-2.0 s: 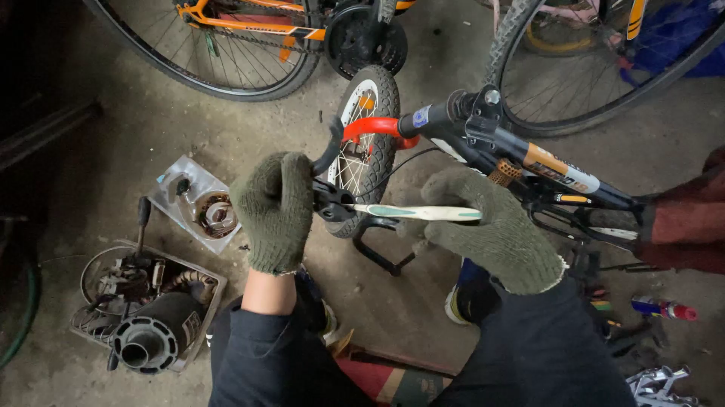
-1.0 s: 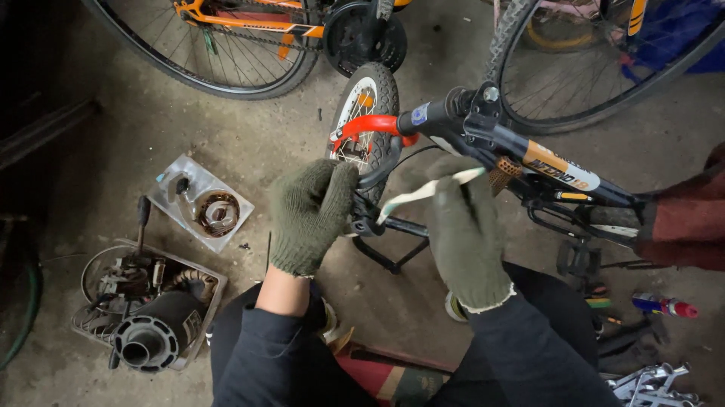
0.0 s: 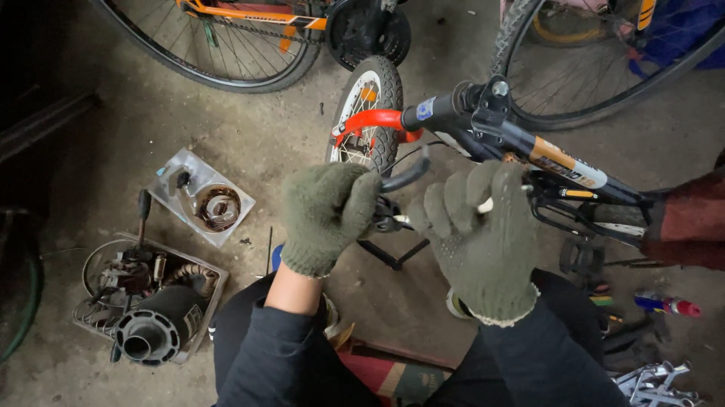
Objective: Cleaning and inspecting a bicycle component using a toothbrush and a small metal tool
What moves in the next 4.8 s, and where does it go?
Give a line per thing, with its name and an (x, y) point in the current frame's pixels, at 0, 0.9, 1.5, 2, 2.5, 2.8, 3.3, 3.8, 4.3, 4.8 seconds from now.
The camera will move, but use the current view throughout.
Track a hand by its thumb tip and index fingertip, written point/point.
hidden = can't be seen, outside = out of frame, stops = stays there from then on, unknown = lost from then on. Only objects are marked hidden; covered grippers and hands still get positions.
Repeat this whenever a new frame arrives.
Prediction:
white and green toothbrush: (449, 213) (456, 204) (443, 210) (459, 239) (392, 207) (383, 209) (368, 218) stops
black bicycle brake lever: (383, 198) (378, 194) (373, 190) (380, 198) (316, 163) (290, 158) (275, 156) (282, 157) (303, 163) (283, 159)
left hand: (369, 177)/(369, 179) (359, 171)/(358, 177) (354, 166)/(355, 173) (376, 165)/(373, 184) (290, 126)/(316, 153) (256, 126)/(284, 148) (228, 122)/(271, 142) (238, 123)/(276, 144) (264, 135)/(297, 154) (242, 120)/(282, 144)
right hand: (514, 169)/(483, 215) (553, 160)/(521, 194) (534, 166)/(507, 203) (541, 269)/(524, 293) (453, 222)/(404, 216) (440, 219)/(404, 210) (409, 244)/(390, 223) (400, 246)/(377, 226) (397, 243)/(375, 223) (399, 250)/(378, 229)

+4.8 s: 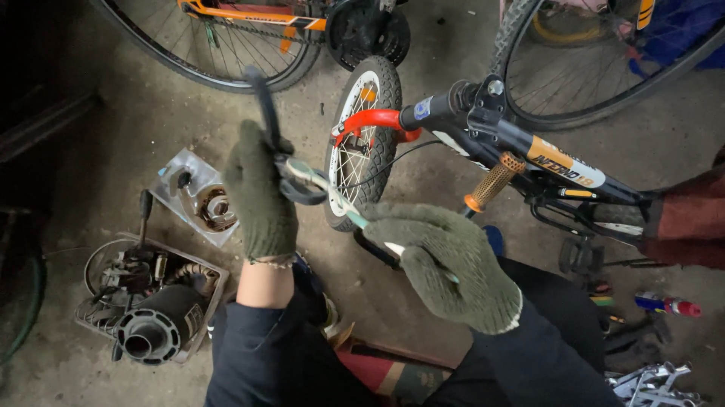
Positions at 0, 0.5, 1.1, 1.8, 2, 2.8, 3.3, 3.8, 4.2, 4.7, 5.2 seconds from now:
white and green toothbrush: (362, 223) (360, 221) (356, 230) (363, 208) (364, 213) (374, 215) (372, 213) (365, 210) (368, 209) (386, 206) (395, 208)
black bicycle brake lever: (282, 158) (285, 159) (278, 154) (310, 158) (303, 160) (291, 157) (297, 157) (294, 155) (302, 161) (328, 164) (338, 171)
left hand: (240, 119)/(281, 143) (246, 127)/(283, 144) (246, 120)/(283, 138) (286, 125)/(311, 156) (274, 122)/(307, 148) (254, 119)/(291, 141) (263, 120)/(293, 141) (258, 130)/(297, 133) (259, 129)/(287, 133) (294, 143)/(311, 129) (312, 145)/(332, 138)
right hand: (396, 252)/(374, 230) (396, 258)/(370, 234) (383, 273)/(363, 240) (394, 238)/(372, 217) (394, 244)/(375, 220) (408, 240)/(388, 220) (413, 241)/(385, 219) (381, 246)/(377, 219) (403, 232)/(380, 207) (426, 208)/(384, 199) (431, 230)/(428, 208)

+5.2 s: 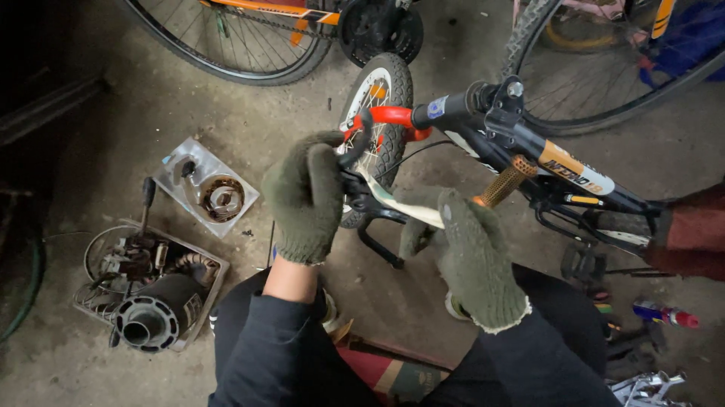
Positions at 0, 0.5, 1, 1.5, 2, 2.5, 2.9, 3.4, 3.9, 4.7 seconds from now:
white and green toothbrush: (403, 207) (402, 197) (375, 195) (342, 216) (331, 217) stops
black bicycle brake lever: (348, 168) (314, 154) (278, 150) (253, 157) (247, 157) (247, 152) (231, 155) (255, 150) (252, 152) (234, 151)
left hand: (323, 142)/(342, 136) (286, 134)/(311, 128) (284, 130)/(281, 129) (254, 150)/(277, 107) (278, 150)/(284, 105) (254, 132)/(283, 108) (245, 125)/(273, 103) (257, 128)/(283, 108) (264, 131)/(288, 113) (226, 133)/(261, 111)
right hand: (439, 230)/(437, 207) (434, 217)/(429, 193) (412, 234)/(434, 201) (384, 251)/(359, 218) (355, 257)/(342, 226) (363, 253)/(345, 216) (360, 256)/(343, 221) (359, 248)/(344, 216) (343, 248)/(336, 208) (365, 253)/(344, 222)

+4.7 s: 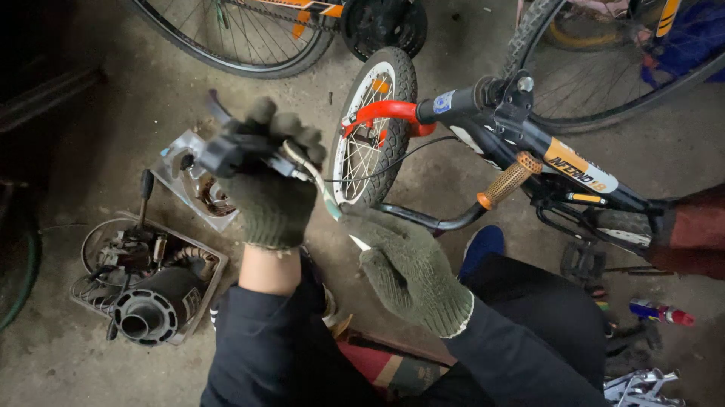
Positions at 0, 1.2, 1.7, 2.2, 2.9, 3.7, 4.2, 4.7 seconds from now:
white and green toothbrush: (335, 213) (332, 213) (347, 221) (398, 186) (411, 181) (425, 177) (432, 179) (413, 191)
black bicycle brake lever: (236, 145) (240, 136) (264, 140) (280, 136) (290, 143) (295, 152) (292, 151) (335, 167)
left hand: (227, 126)/(265, 104) (228, 123)/(261, 103) (214, 120)/(264, 124) (253, 127)/(287, 122) (264, 136)/(287, 130) (276, 142)/(293, 132) (271, 141)/(293, 132) (322, 157)/(337, 148)
right hand: (367, 254)/(347, 222) (342, 243)/(342, 207) (384, 235)/(350, 221) (473, 175)/(434, 151) (483, 170)/(461, 164) (494, 157)/(456, 168) (503, 155)/(466, 164) (481, 159)/(445, 176)

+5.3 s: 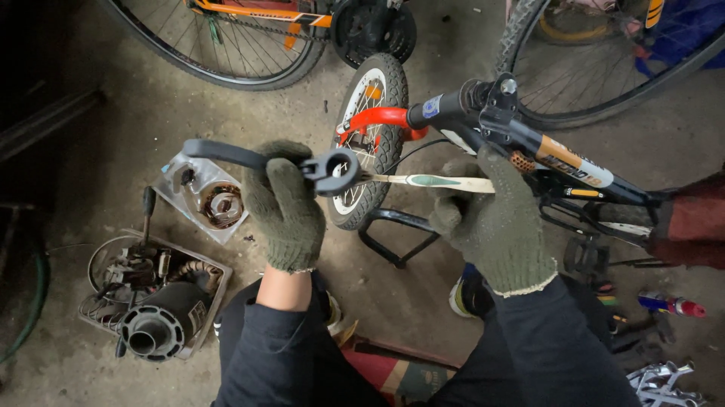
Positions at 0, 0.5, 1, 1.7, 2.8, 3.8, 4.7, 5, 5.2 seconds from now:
white and green toothbrush: (421, 181) (410, 188) (378, 189) (352, 210) (356, 207) (357, 206) (370, 203) (353, 215) (363, 210)
black bicycle brake lever: (298, 168) (311, 182) (297, 166) (291, 160) (292, 149) (297, 149) (323, 154) (291, 146) (313, 154)
left hand: (276, 162)/(299, 152) (291, 177)/(310, 161) (263, 142)/(288, 138) (267, 138)/(287, 143) (261, 136)/(300, 140) (255, 138)/(294, 135) (330, 137)/(340, 168) (272, 128)/(296, 139) (291, 120)/(321, 160)
right hand: (489, 156)/(457, 171) (456, 161)/(447, 164) (435, 176)/(408, 189) (361, 234)/(354, 205) (354, 227)/(356, 207) (358, 228)/(358, 200) (364, 215)/(376, 217) (349, 228)/(367, 234) (367, 233)/(361, 203)

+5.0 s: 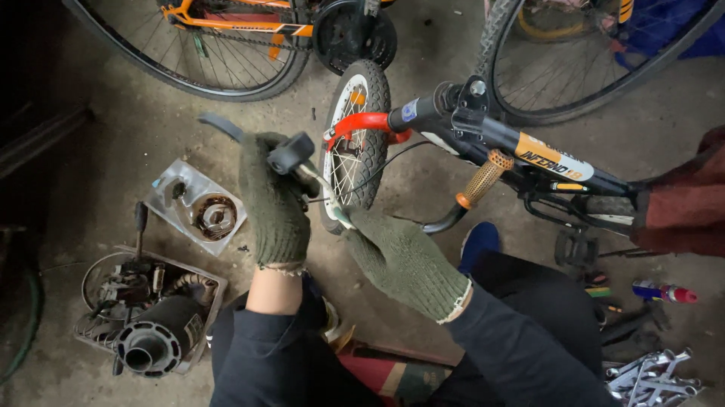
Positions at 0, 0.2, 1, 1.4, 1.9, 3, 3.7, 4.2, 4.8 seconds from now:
white and green toothbrush: (341, 216) (350, 211) (369, 199) (368, 193) (373, 184) (383, 179) (373, 187) (380, 180) (379, 186)
black bicycle brake lever: (278, 150) (299, 157) (336, 174) (337, 176) (349, 184) (352, 187) (339, 183) (350, 189) (352, 193)
left hand: (257, 133)/(282, 143) (276, 125)/(307, 163) (317, 152)/(334, 123) (313, 121)/(341, 152) (338, 156)/(346, 140) (337, 154)/(333, 125) (325, 156)/(328, 114) (340, 164)/(340, 131) (345, 165)/(347, 136)
right hand: (337, 229)/(356, 234) (355, 233)/(348, 204) (379, 208)/(361, 191) (376, 217)/(364, 186) (377, 211)/(371, 168) (386, 200)/(376, 164) (378, 207)/(368, 178) (383, 203)/(374, 175) (386, 208)/(375, 182)

